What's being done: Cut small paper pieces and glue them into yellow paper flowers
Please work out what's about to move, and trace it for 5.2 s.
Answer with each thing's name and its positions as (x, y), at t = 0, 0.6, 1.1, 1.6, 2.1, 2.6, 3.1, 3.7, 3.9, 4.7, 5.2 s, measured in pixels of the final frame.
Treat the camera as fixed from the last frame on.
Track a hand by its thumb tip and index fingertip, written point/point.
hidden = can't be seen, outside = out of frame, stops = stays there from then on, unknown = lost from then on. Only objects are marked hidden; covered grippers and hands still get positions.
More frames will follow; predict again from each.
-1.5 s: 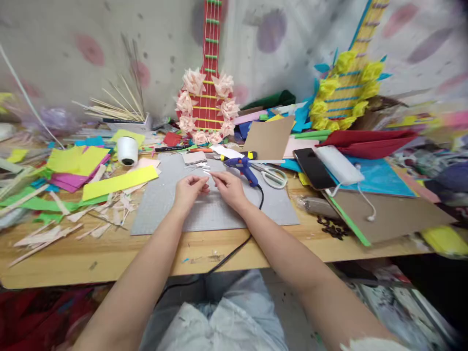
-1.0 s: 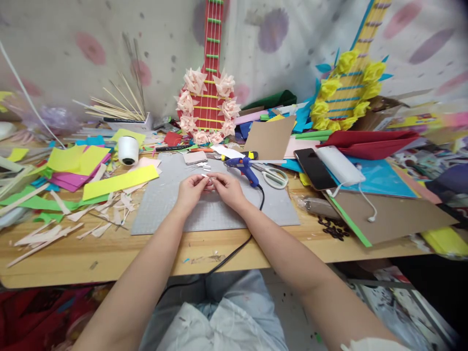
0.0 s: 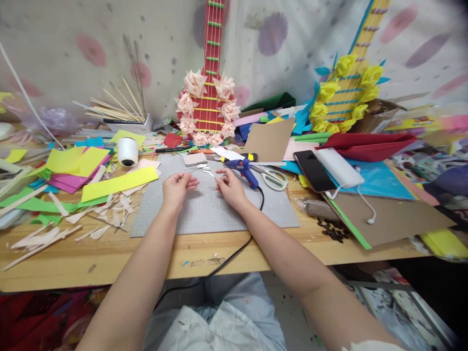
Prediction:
small white paper piece: (213, 175) (223, 165) (221, 166) (216, 172) (209, 176) (205, 180) stops
left hand: (192, 172)/(192, 176) (219, 188)/(220, 191) (158, 188)/(160, 176) (176, 184)/(163, 169) (170, 168)/(169, 185) (186, 175)/(184, 174) (189, 170)/(186, 165) (188, 172)/(187, 168) (196, 171)/(195, 163) (194, 176)/(194, 167) (192, 176)/(193, 175)
right hand: (216, 179)/(215, 174) (227, 171)/(225, 169) (225, 172)/(223, 170) (220, 179)/(219, 177) (216, 181)/(215, 184) (214, 174)/(215, 181) (215, 177)/(216, 180) (214, 183)/(211, 182) (216, 182)/(214, 180) (260, 180)/(263, 184) (266, 179)/(267, 174)

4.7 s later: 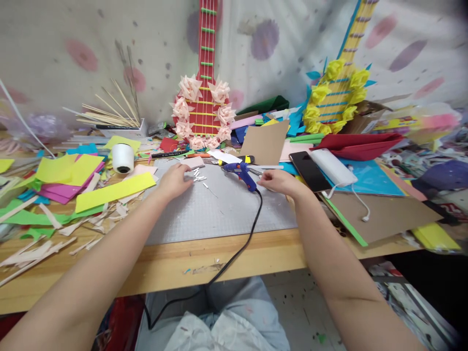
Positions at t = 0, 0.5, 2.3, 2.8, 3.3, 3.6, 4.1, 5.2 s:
blue hot glue gun: (241, 173) (241, 173) (199, 162) (164, 165) (156, 170) stops
white-handled scissors: (257, 173) (257, 173) (257, 173) (257, 173) (257, 173) (260, 175) (263, 177) (225, 172)
small white paper piece: hidden (193, 177) hidden hidden hidden hidden (185, 189) (196, 175)
left hand: (192, 181)/(191, 172) (190, 180)/(191, 180) (198, 174)/(195, 173) (166, 174)/(161, 182) (159, 179)/(150, 186) (160, 182)/(151, 187) (187, 189)/(181, 196) (196, 172)/(201, 175)
right hand: (258, 182)/(261, 186) (264, 181)/(264, 176) (190, 165)/(191, 161) (164, 190)/(170, 170) (250, 172)/(247, 170) (263, 179)/(264, 173) (268, 180)/(272, 174) (217, 182)/(225, 174)

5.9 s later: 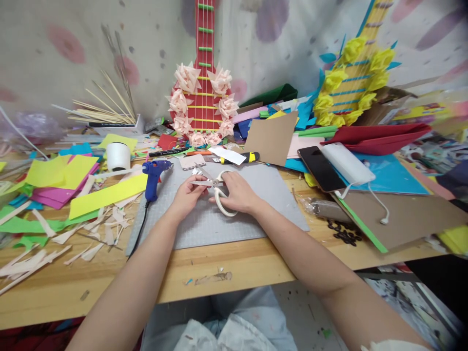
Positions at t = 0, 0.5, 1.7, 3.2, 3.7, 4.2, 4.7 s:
white-handled scissors: (216, 186) (217, 187) (226, 183) (219, 188) (217, 187) (225, 181) (221, 188)
right hand: (211, 199)/(220, 184) (211, 200)/(220, 188) (225, 188)/(226, 186) (210, 204)/(219, 186) (214, 196)/(218, 188) (221, 186)/(224, 186) (216, 198)/(222, 188)

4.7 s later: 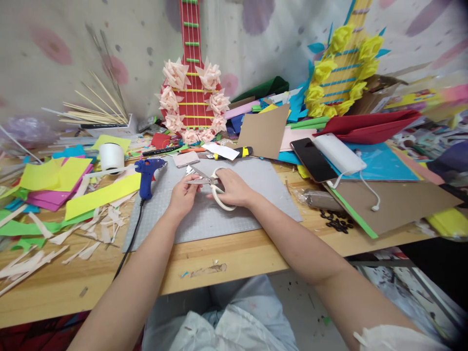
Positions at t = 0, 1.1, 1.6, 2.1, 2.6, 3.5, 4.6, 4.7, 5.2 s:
white-handled scissors: (212, 183) (210, 184) (210, 185) (212, 177) (232, 166) (234, 163) (232, 165) (231, 164) (219, 173)
small white paper piece: (200, 181) (199, 182) (198, 182) (199, 178) (201, 181) (198, 172) hidden hidden hidden
left hand: (200, 180)/(202, 182) (199, 182)/(202, 187) (197, 182)/(200, 187) (199, 178)/(201, 180) (200, 180)/(205, 181) (202, 172)/(202, 167) (190, 173)/(188, 168) (194, 173)/(190, 170) (189, 168)/(191, 168)
right hand: (209, 194)/(215, 184) (205, 201)/(213, 184) (209, 192)/(213, 185) (212, 183)/(217, 181) (229, 171)/(234, 171) (232, 169)/(235, 169) (231, 170)/(234, 170) (231, 170)/(234, 170) (214, 180)/(221, 173)

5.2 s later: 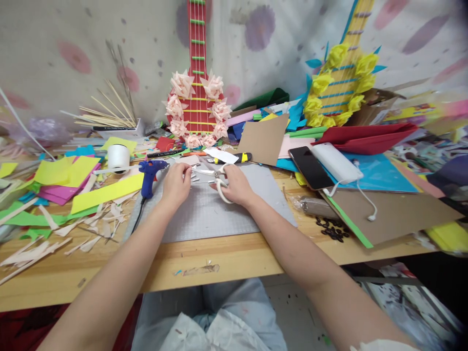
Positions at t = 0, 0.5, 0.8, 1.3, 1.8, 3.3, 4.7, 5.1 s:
white-handled scissors: (218, 176) (216, 181) (211, 182) (210, 185) (209, 186) (232, 169) stops
small white paper piece: (193, 169) (193, 171) (200, 182) (198, 184) (198, 184) (191, 178) (210, 176) (185, 197)
left hand: (190, 170)/(192, 170) (196, 173)/(198, 175) (203, 182)/(203, 183) (201, 186)/(200, 184) (199, 186)/(199, 183) (191, 173)/(193, 178) (211, 174)/(211, 180) (196, 171)/(198, 172)
right hand: (213, 183)/(220, 177) (210, 187)/(218, 178) (209, 193)/(214, 181) (205, 199)/(212, 184) (205, 196)/(211, 186) (233, 175)/(236, 177) stops

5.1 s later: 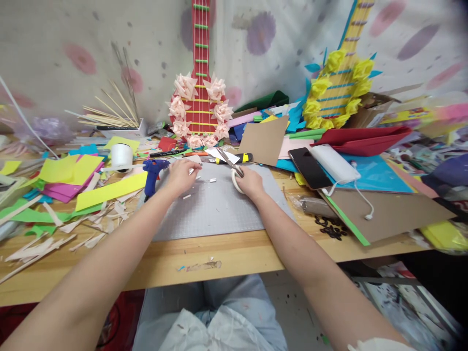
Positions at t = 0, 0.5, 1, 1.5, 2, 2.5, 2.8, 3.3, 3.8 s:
white-handled scissors: (233, 168) (232, 169) (230, 168) (216, 184) (211, 185) (209, 185) (211, 185) (221, 177) (221, 181)
small white paper piece: (187, 196) (193, 186) (198, 175) (200, 178) (200, 181) (201, 183) (199, 182) stops
left hand: (198, 170)/(200, 172) (186, 194)/(191, 200) (198, 180)/(197, 177) (202, 182)/(203, 178) unknown
right hand: (235, 175)/(236, 176) (233, 176)/(236, 176) (229, 176)/(233, 176) (211, 193)/(218, 182) (207, 197)/(214, 182) (205, 199)/(213, 185) (210, 192)/(213, 186) (219, 181)/(223, 183) (219, 186)/(222, 181)

